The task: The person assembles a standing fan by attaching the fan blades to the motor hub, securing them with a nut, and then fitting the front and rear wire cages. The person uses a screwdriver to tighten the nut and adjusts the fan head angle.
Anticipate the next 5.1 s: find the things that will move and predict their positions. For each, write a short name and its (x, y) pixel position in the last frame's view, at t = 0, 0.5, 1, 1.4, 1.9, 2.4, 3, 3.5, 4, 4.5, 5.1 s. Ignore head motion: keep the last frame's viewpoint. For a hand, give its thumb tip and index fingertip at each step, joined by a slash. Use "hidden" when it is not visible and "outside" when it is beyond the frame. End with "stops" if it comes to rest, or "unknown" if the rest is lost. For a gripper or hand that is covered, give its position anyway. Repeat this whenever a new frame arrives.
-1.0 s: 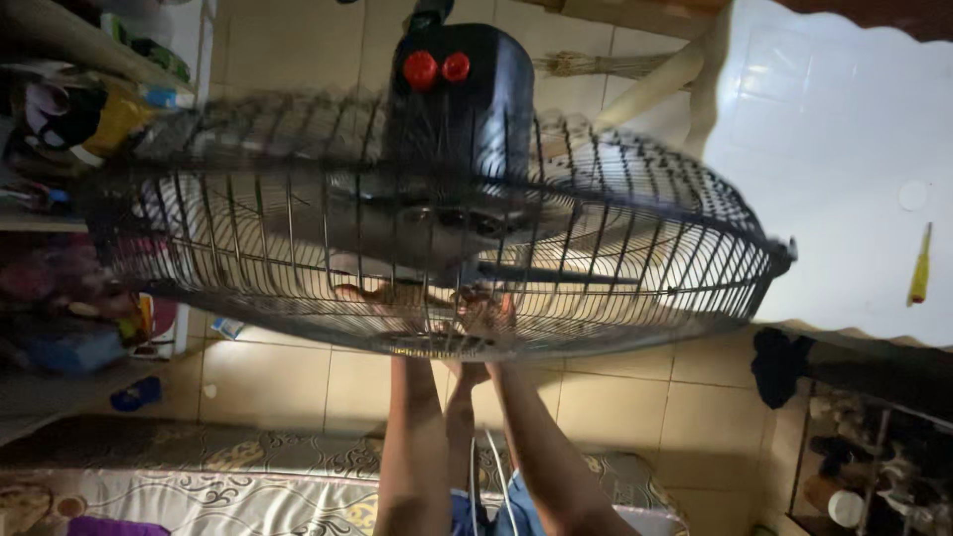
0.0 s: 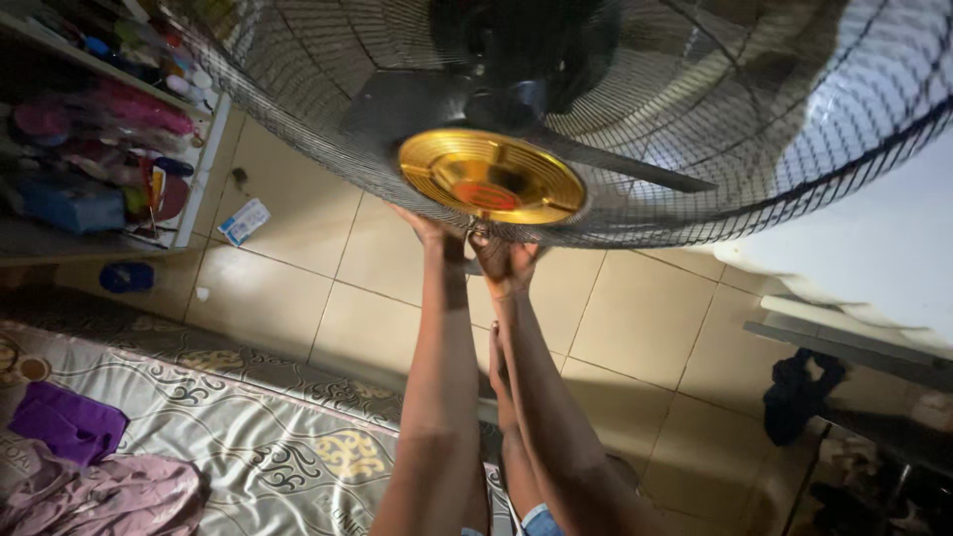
black standing fan with wire cage: (521, 104) (579, 66) (568, 56) (573, 88) (563, 130) (580, 143) (542, 182) (554, 180) (538, 217) (412, 269) (429, 284)
left hand: (397, 183)/(379, 166) (388, 169)/(420, 143) (405, 173)/(414, 153) (392, 177)/(391, 159) (385, 180)/(385, 168) (405, 195)/(436, 173) (421, 195)/(462, 180) (427, 197)/(458, 176) (353, 244)/(388, 215) (304, 264)/(287, 201) (311, 254)/(318, 199)
right hand: (536, 223)/(510, 198) (520, 295)/(505, 291) (409, 460)/(387, 403) (221, 159)/(205, 148) (317, 167)/(335, 164) (408, 165)/(426, 165) (363, 195)/(379, 215) (352, 190)/(380, 220) (318, 171)/(334, 170) (298, 209)/(302, 189) (319, 208)/(319, 204)

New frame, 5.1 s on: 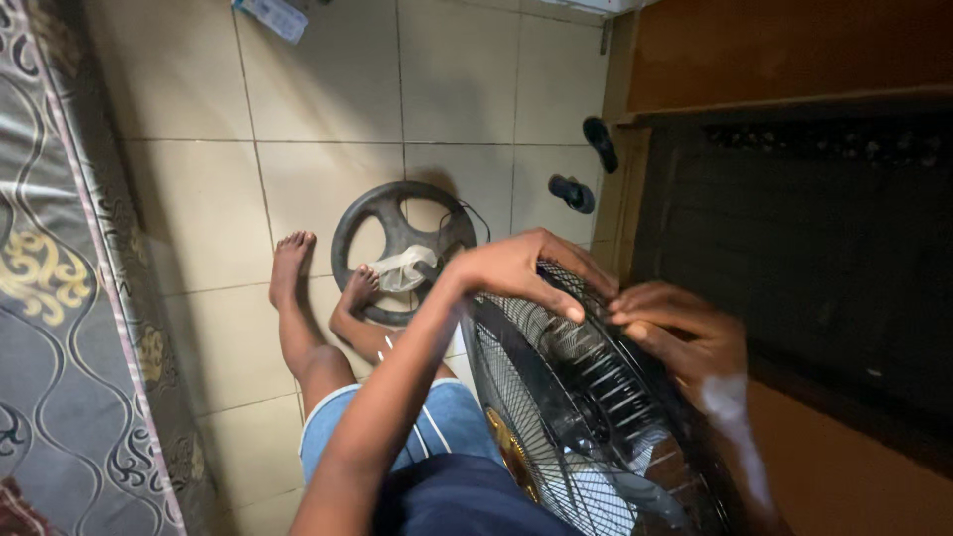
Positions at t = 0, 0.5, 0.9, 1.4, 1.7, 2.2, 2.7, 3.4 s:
black standing fan with wire cage: (581, 409) (577, 411) (578, 413) (587, 409) (619, 399) (659, 341) (653, 341) (646, 331)
left hand: (582, 324)/(599, 294) (578, 322)/(586, 296) (582, 328)/(588, 298) (583, 295)/(589, 270) (569, 253)/(576, 197) (562, 236)/(553, 214) (537, 276)/(538, 265) (540, 292)/(541, 281)
right hand: (630, 333)/(621, 321) (641, 361)/(623, 343) (637, 385)/(624, 363) (702, 370)/(679, 346) (792, 437)/(772, 408) (662, 534)/(688, 499) (652, 526)/(670, 499) (629, 483)/(615, 462)

